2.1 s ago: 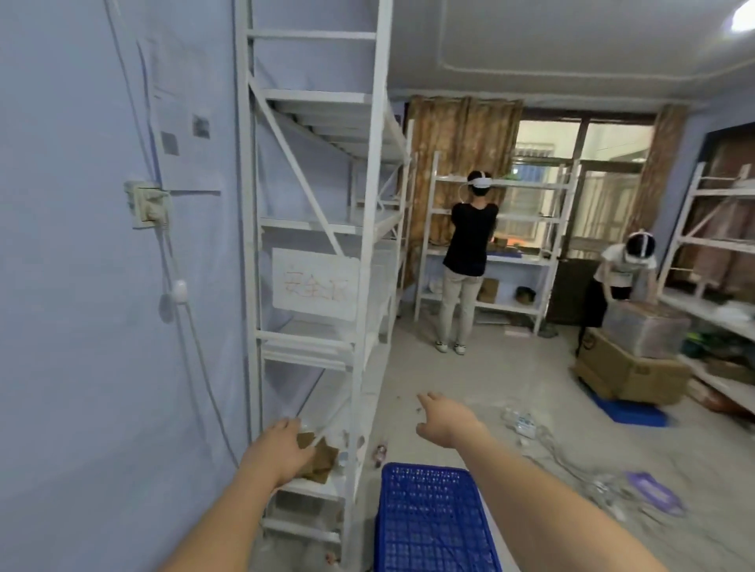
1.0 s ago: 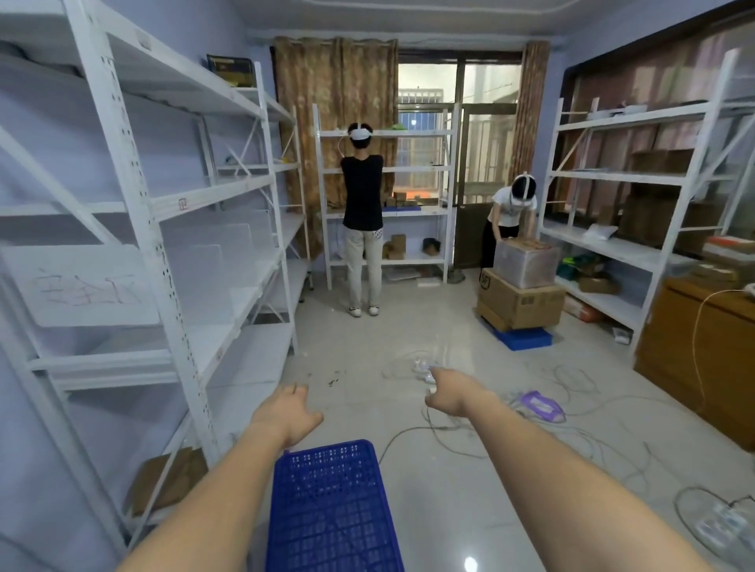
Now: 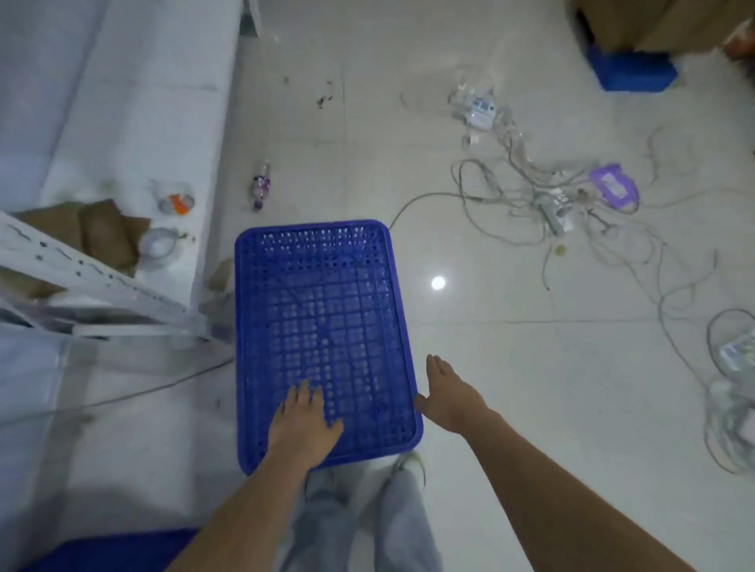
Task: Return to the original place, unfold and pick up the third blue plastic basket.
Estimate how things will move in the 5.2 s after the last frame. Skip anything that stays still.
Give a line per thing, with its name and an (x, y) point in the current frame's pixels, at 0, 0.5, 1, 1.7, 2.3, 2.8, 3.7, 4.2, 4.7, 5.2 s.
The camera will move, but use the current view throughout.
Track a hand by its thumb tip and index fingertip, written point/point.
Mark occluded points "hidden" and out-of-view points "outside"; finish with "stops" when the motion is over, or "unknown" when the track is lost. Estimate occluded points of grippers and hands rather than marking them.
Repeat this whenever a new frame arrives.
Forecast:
blue plastic basket: (326, 339) (326, 339) (326, 337) (375, 335) (439, 336) (424, 337) (411, 344) (368, 345) (355, 353) (370, 355)
left hand: (340, 410)/(316, 376) (302, 410)/(270, 388) (258, 372)/(255, 383) (299, 357)/(306, 364) (407, 330)/(388, 328) (360, 342)/(358, 341) (347, 344)/(345, 341) (336, 334)/(308, 328) (346, 298)/(336, 297) (327, 336)/(316, 324)
right hand: (412, 389)/(430, 353) (407, 388)/(422, 376) (394, 337)/(403, 342) (444, 312)/(457, 323) (389, 356)/(397, 358) (357, 358)/(363, 362) (469, 342)/(468, 355) (376, 373)/(383, 359) (326, 387)/(334, 362) (349, 413)/(346, 384)

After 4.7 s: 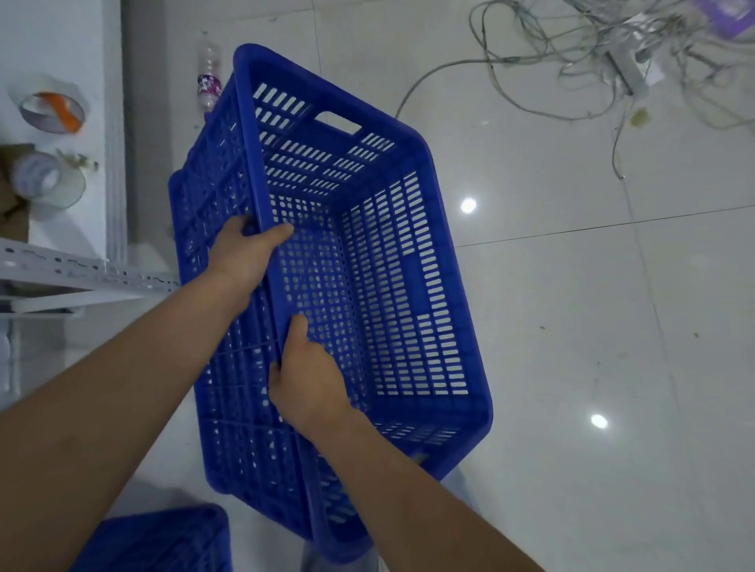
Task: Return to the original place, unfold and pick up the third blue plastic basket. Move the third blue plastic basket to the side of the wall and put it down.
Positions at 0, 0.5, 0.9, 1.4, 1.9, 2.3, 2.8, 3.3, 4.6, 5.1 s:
blue plastic basket: (324, 301) (353, 301) (364, 285) (374, 308) (378, 319) (377, 319) (376, 321) (380, 333) hidden hidden
left hand: (287, 210)/(280, 215) (278, 280)/(260, 262) (315, 364)/(305, 347) (365, 427)/(361, 418) (269, 405)/(262, 413) (231, 325)/(207, 331) (228, 326)/(220, 328) (7, 276)/(8, 288) unknown
right hand: (276, 360)/(289, 319) (323, 394)/(316, 350) (404, 399)/(383, 374) (451, 431)/(431, 411) (440, 383)/(444, 370) (545, 294)/(570, 279) (533, 307)/(548, 304) outside unknown

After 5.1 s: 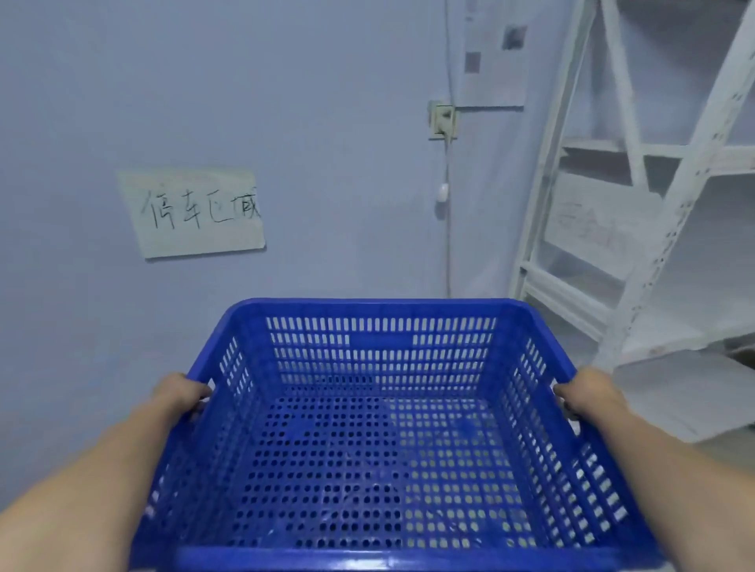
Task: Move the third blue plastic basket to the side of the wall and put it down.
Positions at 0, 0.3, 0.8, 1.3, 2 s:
blue plastic basket: (383, 442) (308, 428) (280, 401) stops
left hand: (202, 399)/(197, 402) (123, 411)/(116, 413) (120, 397)/(109, 401) (138, 390)/(131, 394) (136, 395)/(128, 400)
right hand: (561, 391)/(567, 404) (450, 356)/(460, 366) (391, 337)/(397, 340) (381, 338)/(388, 342) (380, 342)/(388, 347)

